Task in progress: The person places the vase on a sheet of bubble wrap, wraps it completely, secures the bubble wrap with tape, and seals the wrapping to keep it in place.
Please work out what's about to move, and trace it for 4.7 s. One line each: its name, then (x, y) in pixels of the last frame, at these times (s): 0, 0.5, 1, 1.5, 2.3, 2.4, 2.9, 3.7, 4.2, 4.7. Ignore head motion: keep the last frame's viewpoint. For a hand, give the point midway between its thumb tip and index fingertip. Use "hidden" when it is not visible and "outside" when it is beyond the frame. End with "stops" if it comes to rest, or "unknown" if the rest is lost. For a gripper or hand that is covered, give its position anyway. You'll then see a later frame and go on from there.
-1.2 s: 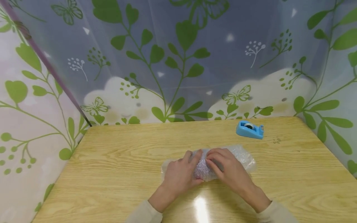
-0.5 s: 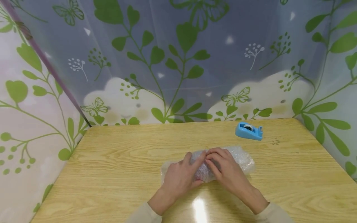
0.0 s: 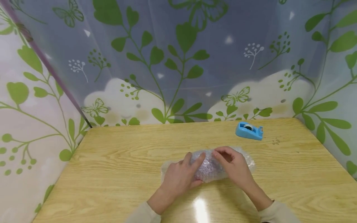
vase wrapped in bubble wrap: (205, 166) (206, 166) (205, 166) (205, 166) (206, 166) (206, 167) (205, 167) (202, 170) (203, 170) (202, 159)
left hand: (203, 165) (200, 163) (199, 165) (200, 165) (202, 156) (200, 153) (193, 141) (200, 153) (195, 153) (194, 144)
right hand: (210, 152) (204, 155) (202, 159) (203, 158) (213, 151) (215, 151) (222, 165) (215, 162) (206, 151) (204, 141)

